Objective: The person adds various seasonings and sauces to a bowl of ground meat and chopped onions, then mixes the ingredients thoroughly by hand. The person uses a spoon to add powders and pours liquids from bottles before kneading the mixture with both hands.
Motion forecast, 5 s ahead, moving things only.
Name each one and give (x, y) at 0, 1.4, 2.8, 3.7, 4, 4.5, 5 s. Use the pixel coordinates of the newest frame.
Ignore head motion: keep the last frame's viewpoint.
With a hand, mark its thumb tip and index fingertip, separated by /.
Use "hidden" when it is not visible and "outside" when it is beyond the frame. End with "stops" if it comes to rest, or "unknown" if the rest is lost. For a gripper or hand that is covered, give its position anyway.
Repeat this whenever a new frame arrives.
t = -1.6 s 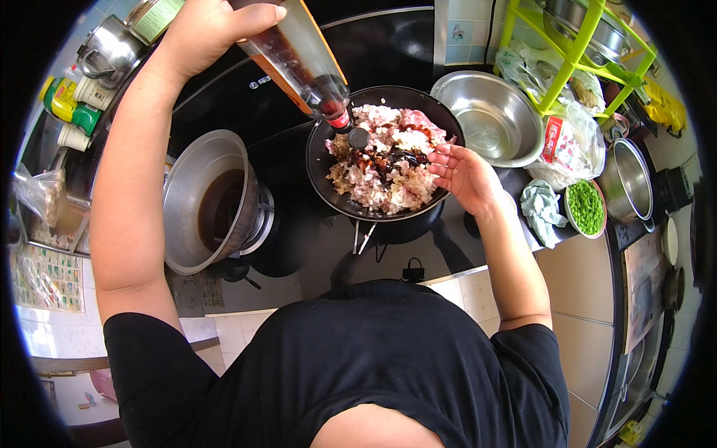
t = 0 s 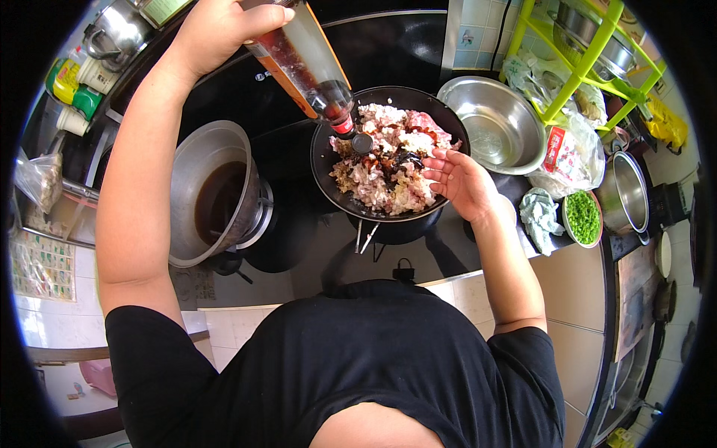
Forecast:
sauce bottle with orange label: (300, 62) (293, 71) (142, 313) (167, 281) (161, 282) stops
left hand: (281, 22)/outside (253, 22)/(266, 8) (176, 302)/(161, 293) (189, 278)/(174, 282) (188, 286)/(178, 291) (287, 243)/(280, 236) (390, 218)/(388, 209)
right hand: (449, 152)/(433, 154) (443, 154)/(427, 158) (191, 236)/(192, 241) (185, 207)/(174, 221) (220, 190)/(200, 195) (292, 205)/(258, 185) (387, 184)/(395, 150)

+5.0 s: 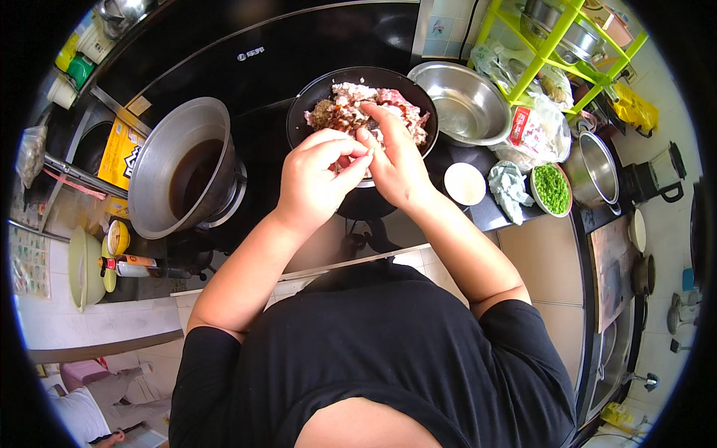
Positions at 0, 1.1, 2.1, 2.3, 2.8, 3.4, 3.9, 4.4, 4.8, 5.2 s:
large soy sauce jug with red handle: hidden hidden (456, 105) (469, 129) (459, 130) (445, 90) (469, 89) (467, 85) (436, 65) hidden
left hand: (364, 161)/(363, 151) (363, 152)/(339, 92) (315, 182)/(315, 163) (315, 179)/(316, 162) (298, 177)/(299, 165) (292, 179)/(293, 167) (300, 179)/(301, 167) (299, 183)/(300, 171) (299, 176)/(299, 164) (301, 170)/(301, 158)

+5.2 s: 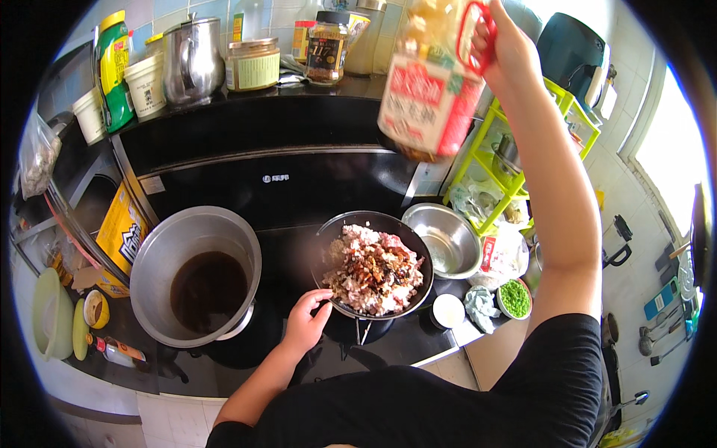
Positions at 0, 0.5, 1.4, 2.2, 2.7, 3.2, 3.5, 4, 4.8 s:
large soy sauce jug with red handle: (435, 76) (384, 36) stops
small yellow spice box: (411, 78) (411, 78) (414, 77) (390, 280) (399, 301) (405, 309) (405, 303) (423, 263) (452, 249)
left hand: (330, 307)/(330, 296) (313, 309)/(314, 299) (324, 310)/(326, 300) (383, 305)/(383, 283) (396, 316)/(400, 296) (387, 311)/(386, 304) (370, 279)/(367, 279) (331, 293)/(325, 281) (313, 310)/(312, 301)
right hand: (495, 4)/(485, 20) outside (414, 58)/(429, 52) (402, 288)/(414, 249) (401, 312)/(405, 290) (406, 317)/(407, 297) (411, 316)/(414, 293) (442, 269)/(441, 252) (471, 256)/(470, 240)

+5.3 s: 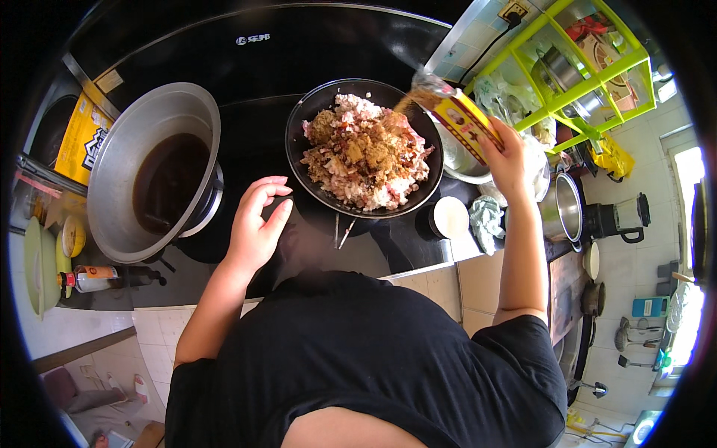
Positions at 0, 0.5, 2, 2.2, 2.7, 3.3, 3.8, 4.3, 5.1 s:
small yellow spice box: (465, 123) (451, 122) outside outside outside outside outside hidden hidden
left hand: (289, 206)/(286, 193) (278, 212)/(275, 200) (283, 216)/(279, 203) (272, 221)/(268, 210) (279, 216)/(275, 204) (304, 235)/(306, 205) (320, 255)/(309, 225) (283, 417)/(263, 416) outside
right hand: (481, 139)/(485, 119) (472, 138)/(475, 117) outside outside outside (367, 165)/(372, 142) (391, 213)/(386, 181) (283, 359)/(283, 359) outside

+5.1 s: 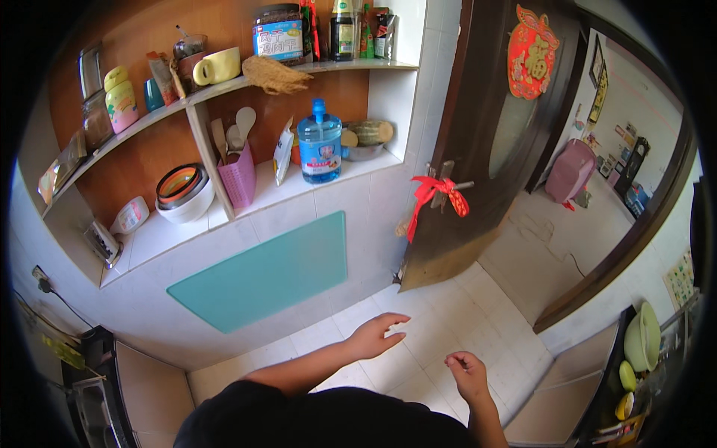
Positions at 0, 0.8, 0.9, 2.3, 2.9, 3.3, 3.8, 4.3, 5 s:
left hand: (401, 337)/(407, 321) (363, 230)/(359, 218) (359, 228)/(356, 217) (362, 186)/(369, 173) (530, 418)/(532, 412) outside unknown
right hand: (449, 360)/(448, 359) (368, 87)/(357, 83) (361, 73)/(351, 70) unknown

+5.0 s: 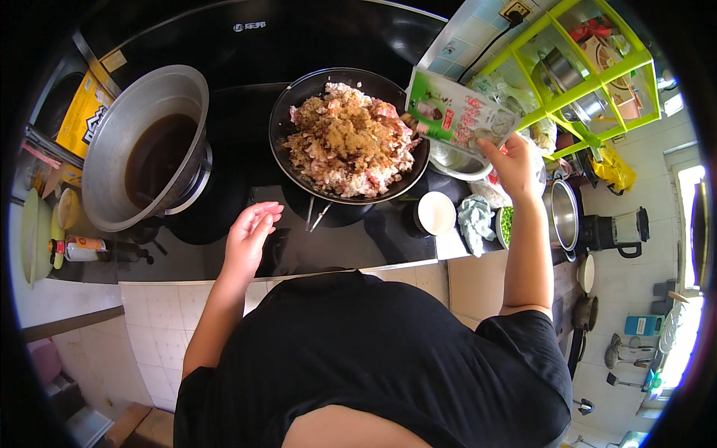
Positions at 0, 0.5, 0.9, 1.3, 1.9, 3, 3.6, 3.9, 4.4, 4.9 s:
green and white seasoning packet: (459, 114) (451, 85) (425, 61) (382, 106) (415, 56) (391, 107) hidden hidden outside hidden
right hand: (482, 140)/(482, 129) (467, 107)/(469, 101) (445, 86)/(444, 79) (413, 121)/(418, 114) (430, 89)/(431, 85) (391, 146)/(375, 130) (418, 159)/(411, 153) (430, 163)/(424, 160) (447, 173)/(436, 171) (486, 179)/(455, 165)

